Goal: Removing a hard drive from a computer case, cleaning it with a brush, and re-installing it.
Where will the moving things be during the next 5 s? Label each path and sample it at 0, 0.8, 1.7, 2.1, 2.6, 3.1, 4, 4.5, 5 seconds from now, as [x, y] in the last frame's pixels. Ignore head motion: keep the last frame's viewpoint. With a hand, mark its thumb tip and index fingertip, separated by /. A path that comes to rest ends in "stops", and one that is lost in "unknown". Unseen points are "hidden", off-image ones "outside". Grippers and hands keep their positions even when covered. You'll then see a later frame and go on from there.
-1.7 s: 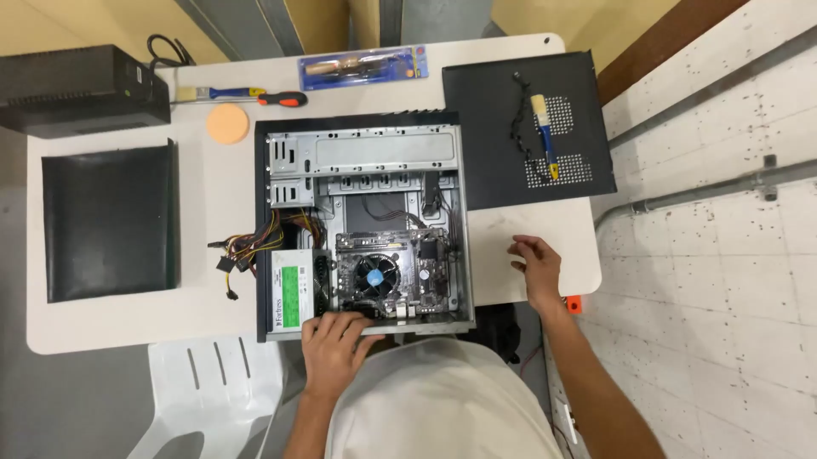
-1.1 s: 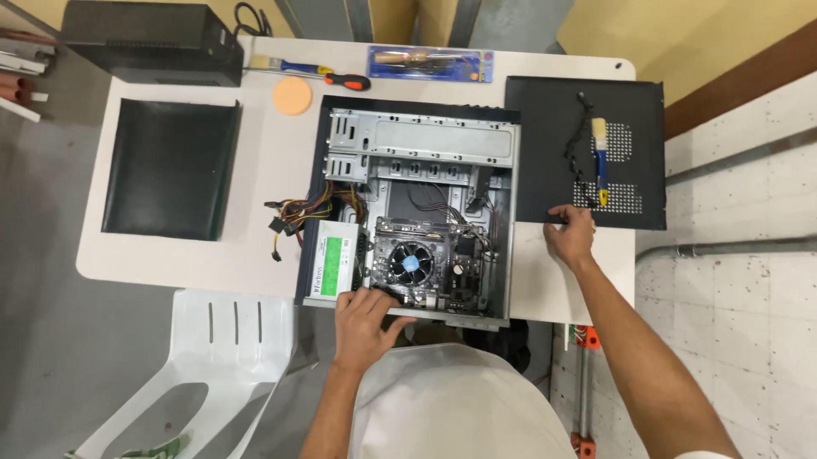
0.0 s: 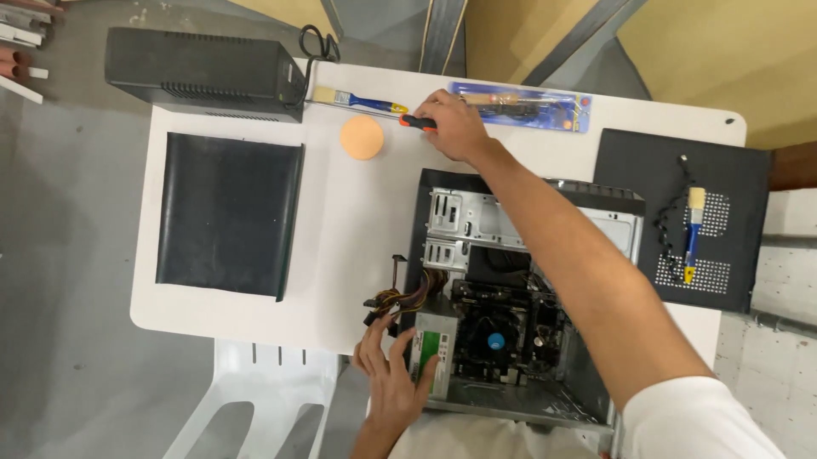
orange and black screwdriver: [406, 120] [413, 132] [569, 241] [611, 431] outside [563, 458] [423, 363] [408, 362] [403, 366]
blue and yellow paintbrush: [693, 235] [693, 235] [693, 235] [693, 235] [693, 235] [693, 235] [693, 235] [720, 246] [488, 256]
left hand: [435, 353]/[415, 331] [426, 352]/[415, 335] [441, 373]/[433, 352] [429, 372]/[411, 348] [444, 382]/[402, 343] outside/[578, 439] [447, 360]/[450, 343] [431, 351]/[429, 339] [425, 355]/[419, 331]
right hand: [428, 134]/[416, 118] [447, 145]/[437, 135] [581, 302]/[582, 273] outside/[592, 439] outside outside/[547, 448] [692, 282]/[719, 257] [719, 267]/[733, 264] [507, 275]/[501, 274]

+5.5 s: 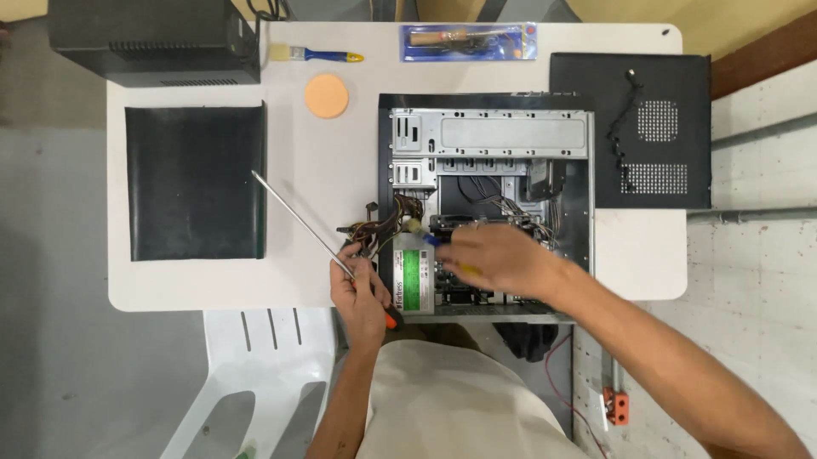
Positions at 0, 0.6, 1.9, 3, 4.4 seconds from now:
orange and black screwdriver: [355, 279] [362, 276] [316, 289] [562, 335] [712, 109]
blue and yellow paintbrush: [440, 246] [468, 184] [333, 149] [341, 155] [341, 155]
left hand: [359, 266]/[360, 249] [377, 259]/[367, 238] [321, 280]/[329, 269] [514, 264]/[517, 252] [558, 170]/[505, 161]
right hand: [446, 263]/[439, 259] [473, 198]/[469, 186] [331, 192]/[317, 160] [576, 360]/[581, 349] [726, 94]/[720, 106]

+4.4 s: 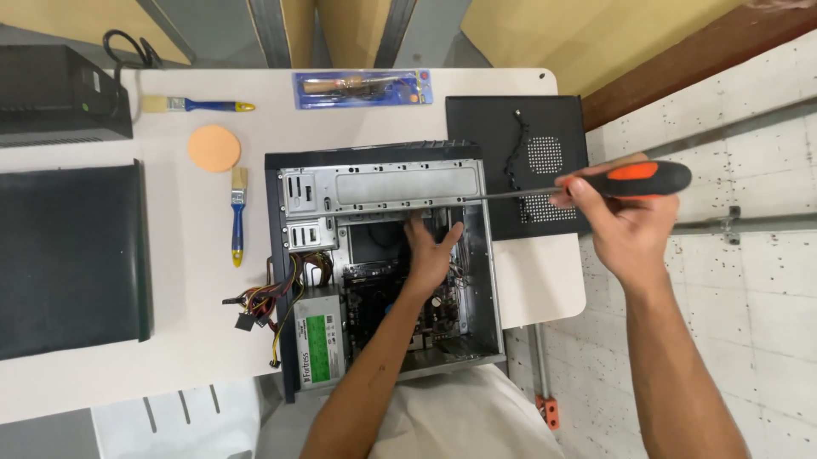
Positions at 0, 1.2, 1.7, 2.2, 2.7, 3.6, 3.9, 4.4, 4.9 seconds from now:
orange and black screwdriver: [568, 189] [532, 168] [534, 168] [547, 165] [540, 163] [547, 173] [551, 160] [556, 174] [560, 167]
left hand: [459, 224]/[412, 212] [501, 190]/[513, 180] [510, 192]/[497, 193] [519, 184]/[515, 181] [518, 175]/[521, 179] [515, 183]/[527, 192] [533, 184]/[515, 181] [544, 192]/[512, 186] [527, 188]/[510, 183]
right hand: [576, 178]/[574, 185] [516, 170]/[540, 159] [587, 171]/[593, 133] [574, 137]/[648, 126] [602, 144]/[614, 111] [593, 149]/[594, 121] [564, 143]/[656, 110] [566, 144]/[615, 147] [556, 139]/[597, 115]

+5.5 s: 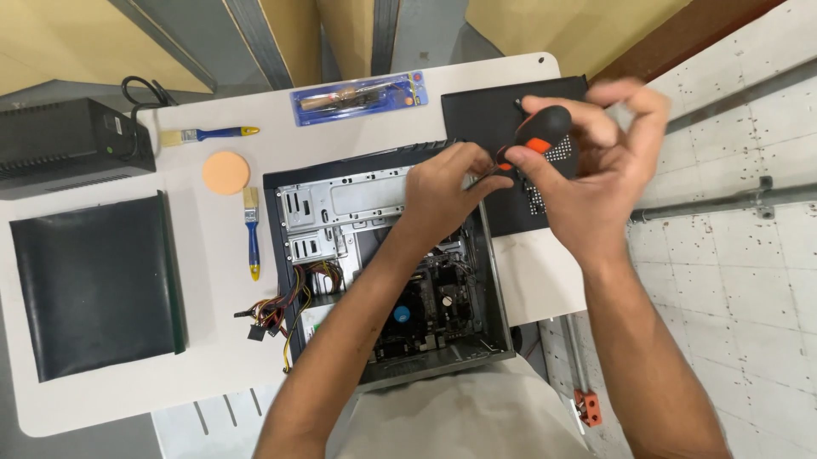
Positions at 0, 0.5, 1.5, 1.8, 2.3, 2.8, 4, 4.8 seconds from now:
orange and black screwdriver: [509, 162] [503, 154] [517, 163] [532, 167] [604, 157] [622, 209] [512, 249] [510, 251]
left hand: [513, 180]/[481, 175] [505, 185]/[507, 130] [489, 198]/[485, 171] [448, 205]/[458, 194] [446, 192]/[451, 196] [452, 191]/[446, 191] [365, 278]/[379, 295] [466, 292]/[472, 293]
right hand: [506, 148]/[595, 103] [524, 146]/[563, 104] [502, 151]/[587, 73] [539, 146]/[593, 124] [611, 132]/[687, 111] [647, 201]/[686, 225] [520, 261]/[540, 267] [476, 292]/[473, 289]

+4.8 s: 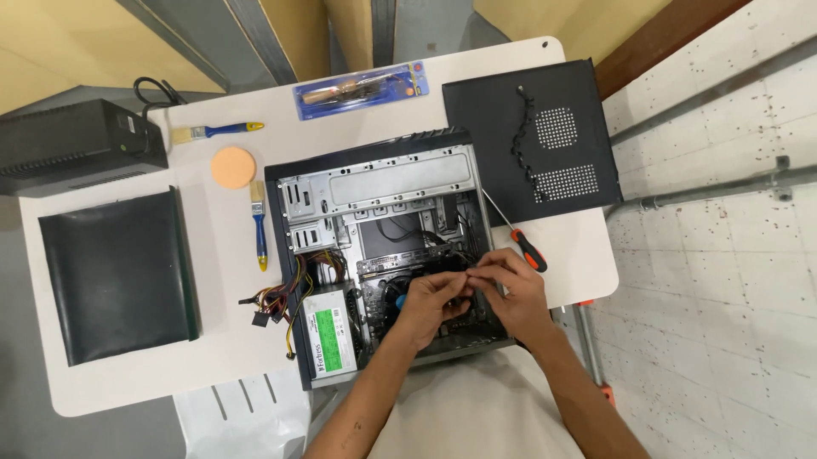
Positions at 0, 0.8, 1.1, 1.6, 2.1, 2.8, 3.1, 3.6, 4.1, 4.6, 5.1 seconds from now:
blue and yellow paintbrush: [259, 224] [259, 224] [259, 224] [259, 224] [259, 224] [259, 224] [259, 224] [259, 224] [260, 229] [216, 211] [260, 448]
black hard drive with green circuit board: [451, 212] [455, 213] [452, 229] [441, 257] [396, 293] [218, 445] [125, 456] [154, 412] [122, 422] [54, 415] [161, 350]
left hand: [464, 276]/[471, 278] [460, 215]/[431, 216] [459, 246]/[430, 239] [434, 284]/[429, 270] [365, 326]/[405, 299] outside/[286, 401] outside/[212, 413] [170, 448]/[200, 369] [127, 437]/[170, 384] [71, 429]/[117, 374] [145, 347]/[240, 304]
right hand: [471, 275]/[468, 272] [507, 262]/[507, 261] [503, 264]/[501, 261] [499, 261]/[494, 259] [482, 260]/[483, 255] [365, 183]/[365, 176] [512, 186]/[511, 182] [521, 251]/[530, 240] [237, 229]/[209, 236] [182, 238]/[169, 226] outside

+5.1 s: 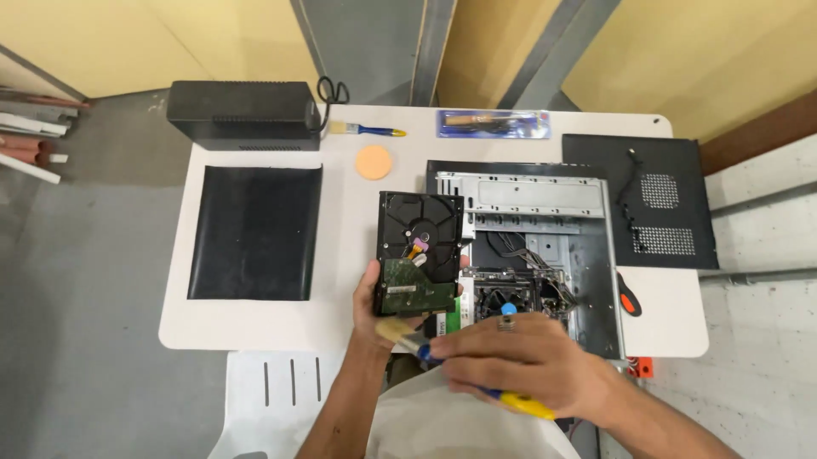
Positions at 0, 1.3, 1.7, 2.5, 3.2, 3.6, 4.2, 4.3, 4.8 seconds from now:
blue and yellow paintbrush: [460, 367] [475, 376] [480, 380] [524, 347] [550, 362] [577, 311] [605, 305] [571, 314] [555, 343]
black hard drive with green circuit board: [419, 254] [442, 258] [436, 251] [445, 249] [468, 276] [477, 276] [486, 289] stops
left hand: [375, 259]/[446, 247] [399, 261]/[454, 248] [394, 264]/[444, 235] [405, 256]/[460, 240] [429, 281]/[488, 261] [452, 317]/[452, 294] [473, 309]/[491, 260] [471, 311]/[490, 263] [463, 333]/[449, 290]
right hand: [451, 383]/[449, 373] [506, 414]/[479, 406] [499, 395]/[497, 377] [539, 371]/[530, 357] [567, 385]/[551, 366] [587, 349]/[571, 341] [620, 319]/[611, 307] [589, 333]/[576, 326] [573, 368]/[558, 359]

